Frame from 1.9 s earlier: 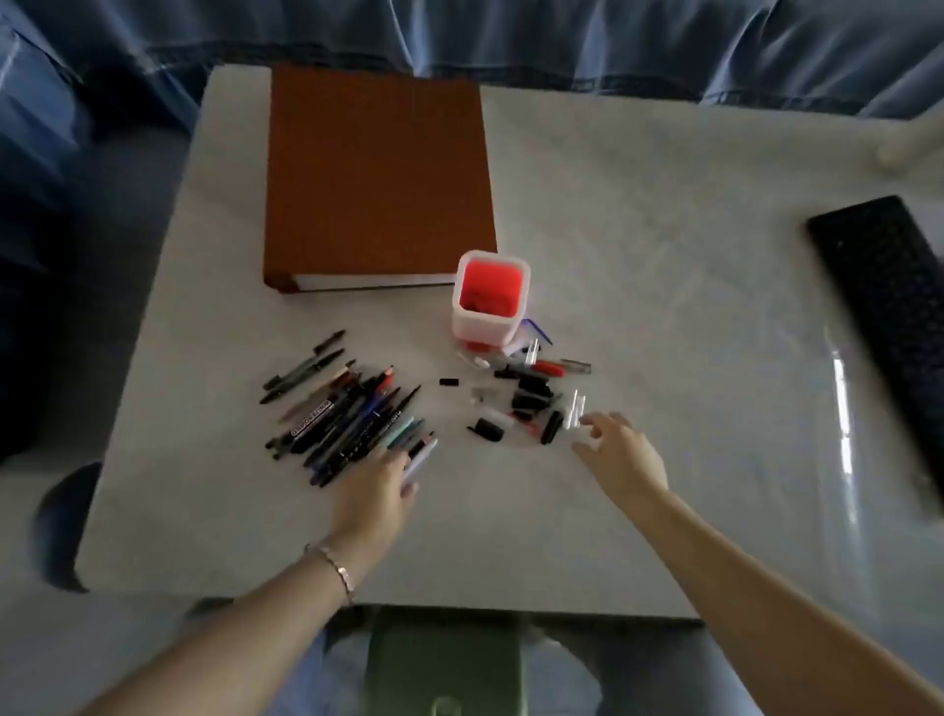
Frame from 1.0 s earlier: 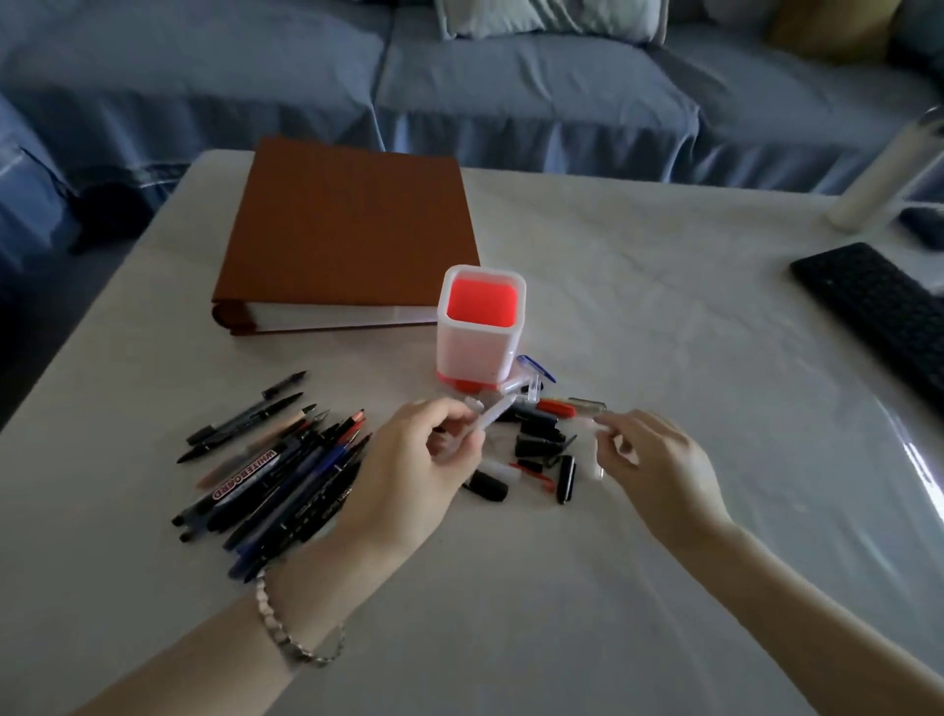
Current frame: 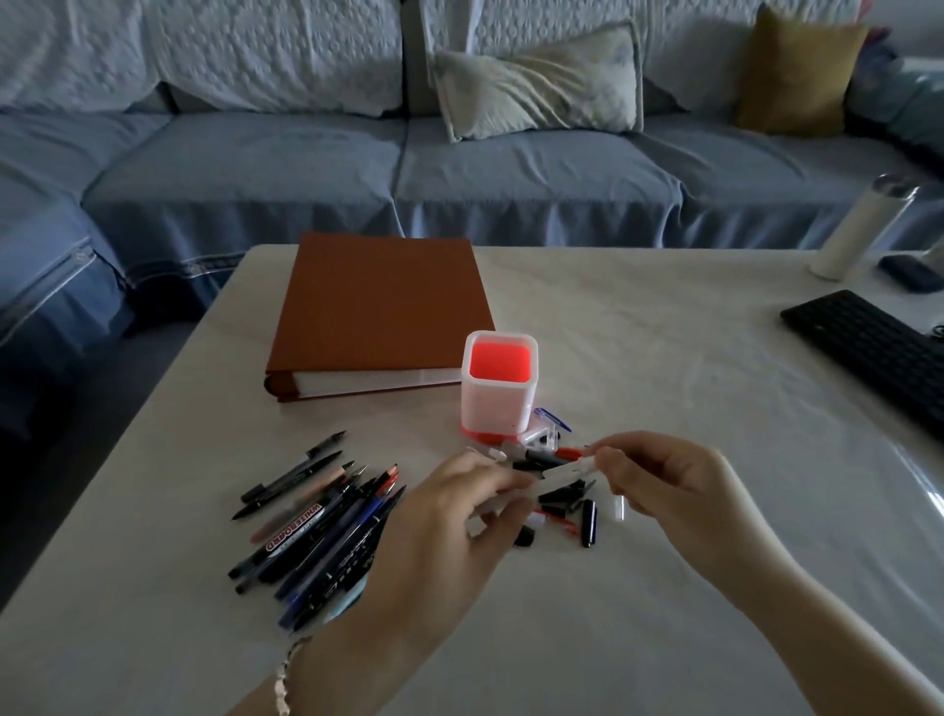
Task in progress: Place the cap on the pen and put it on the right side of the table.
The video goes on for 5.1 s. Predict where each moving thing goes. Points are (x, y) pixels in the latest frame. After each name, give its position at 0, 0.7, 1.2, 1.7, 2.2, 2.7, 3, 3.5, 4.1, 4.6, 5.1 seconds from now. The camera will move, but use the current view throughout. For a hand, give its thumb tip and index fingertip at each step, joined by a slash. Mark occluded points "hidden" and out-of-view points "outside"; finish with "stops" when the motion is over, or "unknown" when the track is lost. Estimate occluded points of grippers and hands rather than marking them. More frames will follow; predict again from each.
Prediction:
white translucent pen: (528, 493) (500, 459) (499, 555) (519, 575) (530, 567) stops
clear gel pen cap: (581, 468) (553, 469) (566, 533) (574, 576) (591, 567) stops
black pencil: hidden hidden hidden (430, 570) (447, 515) (441, 527) (428, 535) (444, 520) (474, 539) (520, 603) (518, 586)
clear pencil cap: hidden hidden (505, 488) (505, 488) (505, 488) (505, 488) (501, 484) (522, 473) (527, 518) (571, 591) (579, 587)
left hand: (533, 498)/(546, 488) (545, 489)/(552, 469) (517, 566)/(509, 538) (425, 626)/(409, 608) (459, 507)/(454, 510) (448, 529)/(450, 531) (439, 533)/(442, 531) (457, 522)/(465, 513) (506, 540)/(519, 528) (490, 572)/(487, 578) (405, 620)/(403, 585)
right hand: (594, 447)/(577, 456) (571, 462)/(557, 461) (546, 566)/(532, 567) (568, 581)/(564, 575) (609, 488)/(589, 476) (581, 444)/(570, 432) (495, 483)/(491, 474) (527, 485)/(512, 469) (542, 515)/(518, 512) (556, 605)/(555, 575) (541, 588)/(527, 578)

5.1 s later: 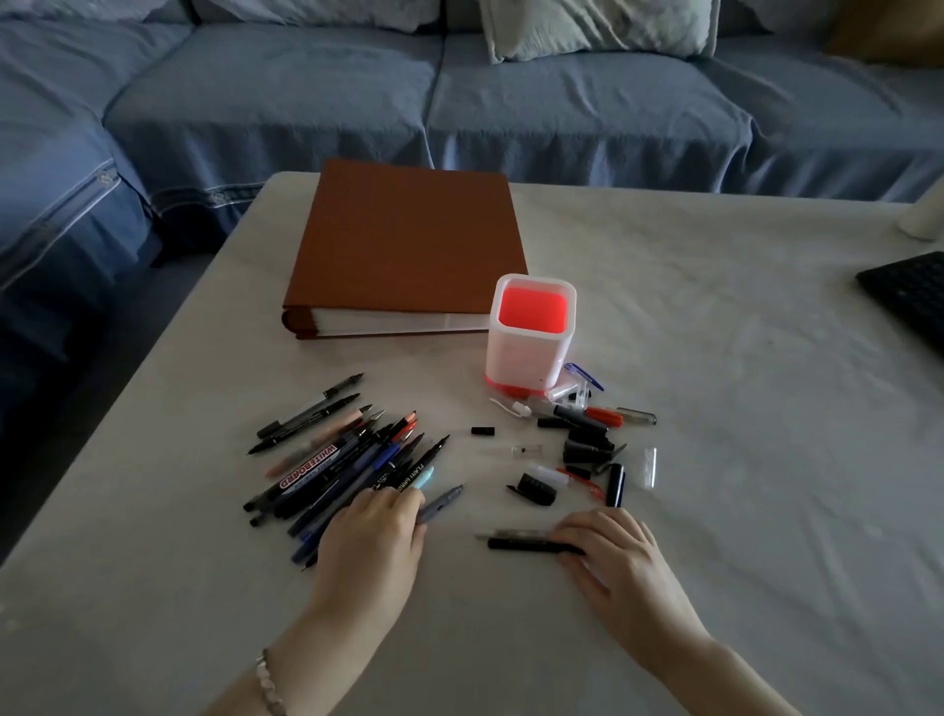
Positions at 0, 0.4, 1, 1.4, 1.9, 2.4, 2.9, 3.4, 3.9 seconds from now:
gray dual-tip marker: (431, 509) (431, 477) (459, 486) (495, 482) (522, 487) (563, 520) (529, 455) (406, 424) (437, 416)
gray marker cap with clip: hidden (591, 455) (590, 441) (586, 456) (575, 472) (604, 517) (573, 432) (414, 387) (361, 402)
dark gray marker cap: hidden hidden hidden hidden hidden hidden hidden (572, 442) (582, 459)
left hand: (419, 565)/(418, 533) (430, 499)/(427, 485) (463, 485)/(465, 462) (504, 488)/(521, 466) (524, 495)/(541, 466) (545, 528)/(558, 509) (514, 461)/(531, 460) (407, 440)/(422, 434) (436, 407)/(417, 396)
right hand: (561, 549)/(546, 538) (609, 468)/(609, 452) (628, 447)/(621, 433) (605, 448)/(599, 447) (590, 475)/(569, 463) (615, 526)/(585, 504) (580, 454)/(556, 425) (573, 429)/(567, 431) (578, 462)/(567, 445)

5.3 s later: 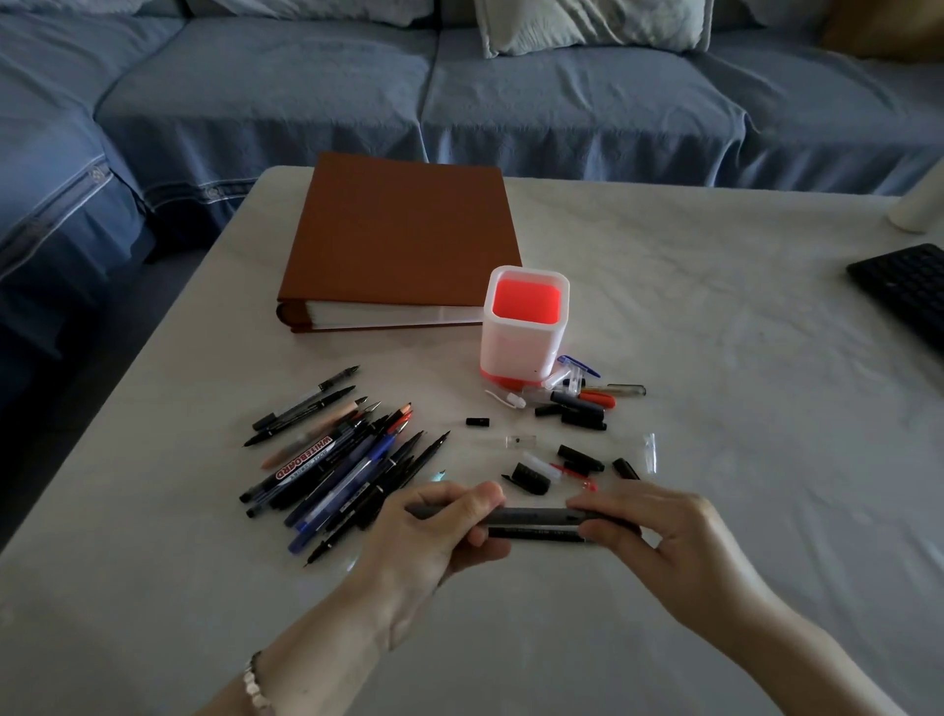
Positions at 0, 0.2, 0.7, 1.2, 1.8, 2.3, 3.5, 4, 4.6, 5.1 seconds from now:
white translucent pen: hidden hidden (516, 521) (600, 557) (609, 539) stops
black pencil: (543, 534) (536, 534) (522, 532) (612, 558) (622, 544) stops
gray dual-tip marker: (519, 517) (522, 531) (530, 547) (624, 567) (629, 559) stops
gray marker cap with clip: (428, 511) (452, 525) (492, 545) (602, 587) stops
dark gray marker cap: (605, 520) hidden hidden hidden hidden hidden hidden hidden (675, 496) hidden
light teal pen: (437, 478) (437, 478) (412, 510) (418, 509) (422, 468) (433, 469) (514, 477) (469, 479) (425, 470) (432, 454)
frosted pen cap: hidden hidden hidden hidden (562, 391) (562, 428) (594, 456) (569, 457) hidden hidden
clear cap with white clip: (506, 397) (506, 397) (506, 397) (506, 397) (506, 397) (506, 397) (506, 397) (506, 397) (501, 394) (539, 404)
left hand: (501, 491)/(510, 513) (515, 508)/(520, 522) (409, 525)/(410, 502) (412, 517)/(422, 493) (412, 469)/(421, 447) (430, 468)/(441, 453) (539, 491)/(541, 432) (472, 489)/(474, 498) (426, 473)/(438, 467) (436, 464)/(448, 450)
right hand: (576, 523)/(556, 484) (549, 533)/(519, 515) (541, 554)/(529, 522) (632, 529)/(605, 536) (577, 406)/(552, 384) (554, 418)/(550, 403) (562, 445)/(548, 451) (582, 439)/(572, 446) (509, 390)/(501, 375) (551, 402)/(531, 400)

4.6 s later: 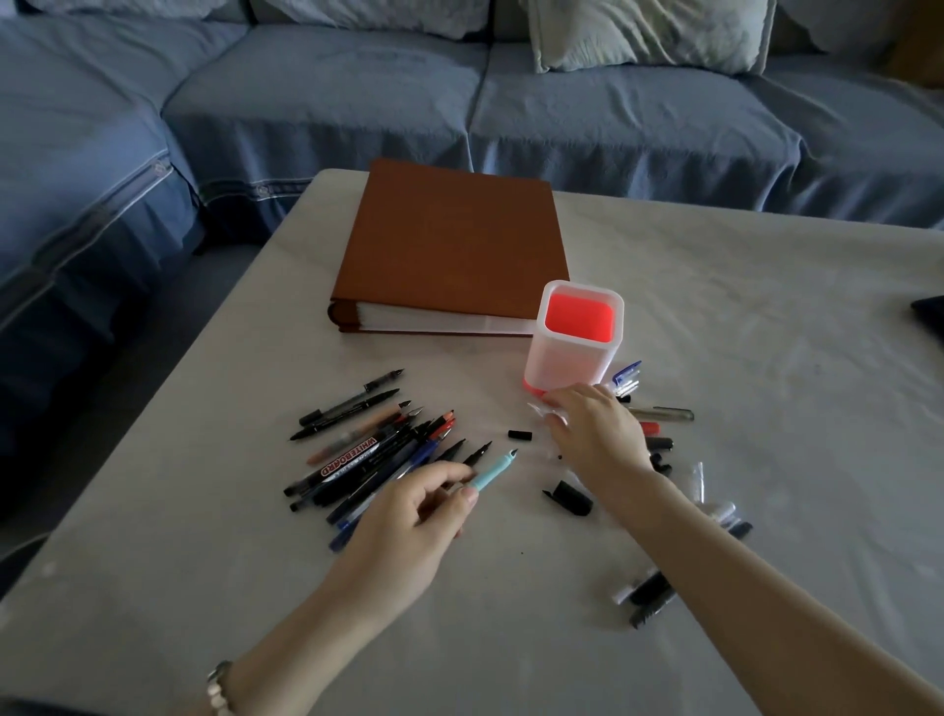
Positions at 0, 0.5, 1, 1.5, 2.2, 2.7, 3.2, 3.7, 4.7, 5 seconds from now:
light teal pen: (479, 481) (490, 459) (598, 474) (611, 481) (808, 556) (794, 605) (763, 624) stops
clear cap with white clip: (547, 409) (601, 425) (623, 463) (627, 477) (749, 501) (735, 523) (751, 541) (768, 559) stops
black brush pen: hidden hidden hidden hidden (427, 488) (475, 470) (487, 465) (486, 482) (552, 494) (561, 500)
black brush pen cap: hidden hidden hidden hidden (608, 463) (608, 463) (608, 463) (604, 459) (646, 472) (649, 477)
left hand: (474, 484)/(487, 478) (487, 476)/(500, 463) (561, 501)/(579, 490) (586, 510)/(599, 486) (524, 513)/(520, 501) (434, 537)/(451, 508) (484, 466)/(482, 457) (479, 482)/(489, 458) (548, 510)/(580, 491) (558, 516)/(599, 503)
right hand: (553, 406)/(545, 389) (604, 422)/(586, 419) (642, 451)/(612, 453) (624, 469)/(591, 467) (717, 485)/(707, 514) (723, 512)/(740, 495) (717, 492)/(726, 472) (607, 458)/(595, 451) (638, 481)/(628, 468) (640, 487)/(632, 475)

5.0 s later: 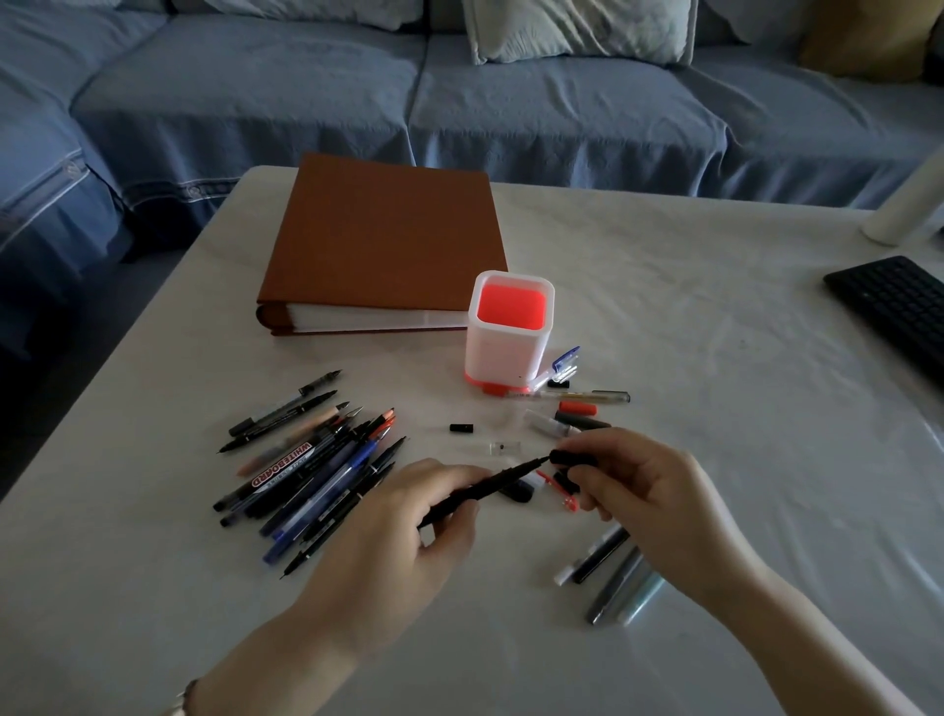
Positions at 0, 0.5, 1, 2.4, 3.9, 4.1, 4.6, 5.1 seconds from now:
black brush pen: (479, 489) (509, 508) (535, 532) (575, 529) stops
black brush pen cap: (572, 458) (569, 497) (587, 508) (656, 481) stops
black twin-tip marker: (369, 471) (369, 471) (369, 471) (376, 465) (500, 469) (493, 451) (392, 431) (416, 397)
large black marker cap: hidden hidden hidden (569, 466) (544, 466) (533, 441) (352, 389) (351, 387)
small black marker cap: hidden hidden hidden hidden (562, 494) (562, 494) (562, 484) (554, 414)
left hand: (483, 505)/(522, 488) (501, 527)/(520, 487) (520, 540)/(537, 551) (390, 465)/(386, 462) (515, 459)/(535, 464) (492, 444)/(518, 433) (392, 411)/(398, 415) (409, 385)/(393, 370)
right hand: (567, 468)/(553, 458) (552, 503)/(521, 463) (541, 523)/(536, 512) (569, 461)/(563, 446) (542, 465)/(521, 449) (545, 456)/(529, 409) (553, 476)/(548, 465) (550, 422)/(549, 400)

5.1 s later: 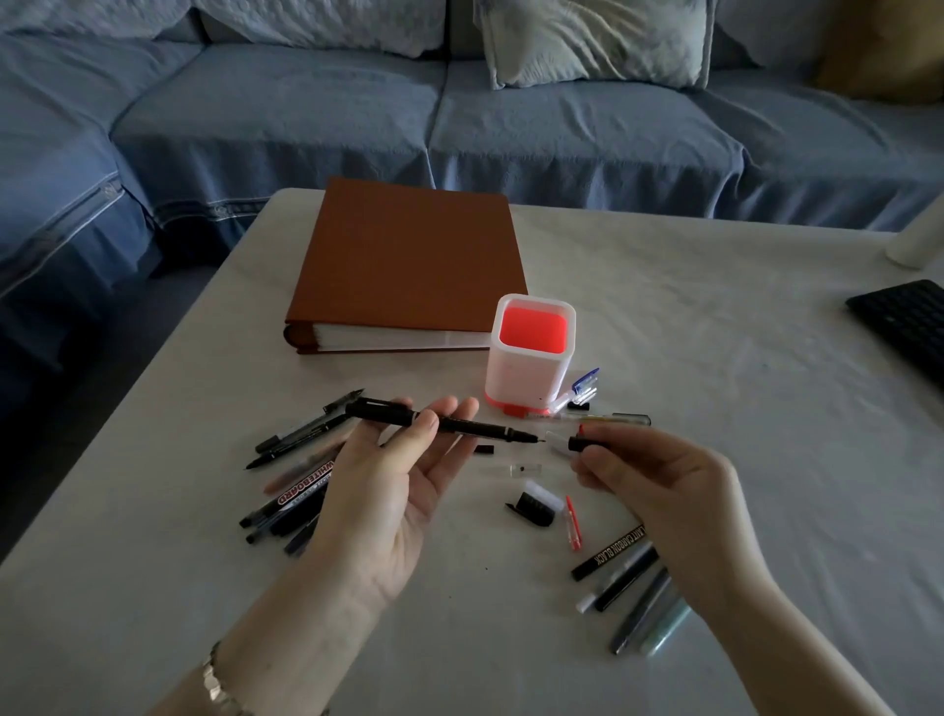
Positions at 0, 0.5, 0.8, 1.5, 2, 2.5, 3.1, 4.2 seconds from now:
black twin-tip marker: (447, 425) (478, 440) (483, 462) (678, 534) (661, 513) stops
large black marker cap: (381, 412) (407, 422) (422, 446) (668, 488) (676, 493) stops
small black marker cap: (583, 444) (568, 459) (559, 478) (689, 593) hidden hidden hidden hidden
black twin-tip marker with silver ring: (387, 515) (387, 515) (387, 515) (396, 498) (408, 494) (405, 495) (425, 441) (461, 493)
short black cap: (484, 449) (484, 449) (484, 449) (484, 449) (484, 449) (482, 448) (556, 470) (528, 524)
left hand: (437, 411)/(423, 397) (474, 431)/(456, 415) (481, 456)/(467, 441) (390, 538)/(391, 514) (391, 554)/(393, 526) (404, 495)/(401, 466) (434, 439)/(419, 420) (472, 488)/(462, 483)
right hand: (577, 450)/(576, 429) (563, 468)/(560, 455) (567, 491)/(544, 462) (668, 534)/(648, 523) (619, 514)/(605, 506) (482, 445)/(479, 427) (543, 481)/(549, 463) (530, 532)/(509, 525)

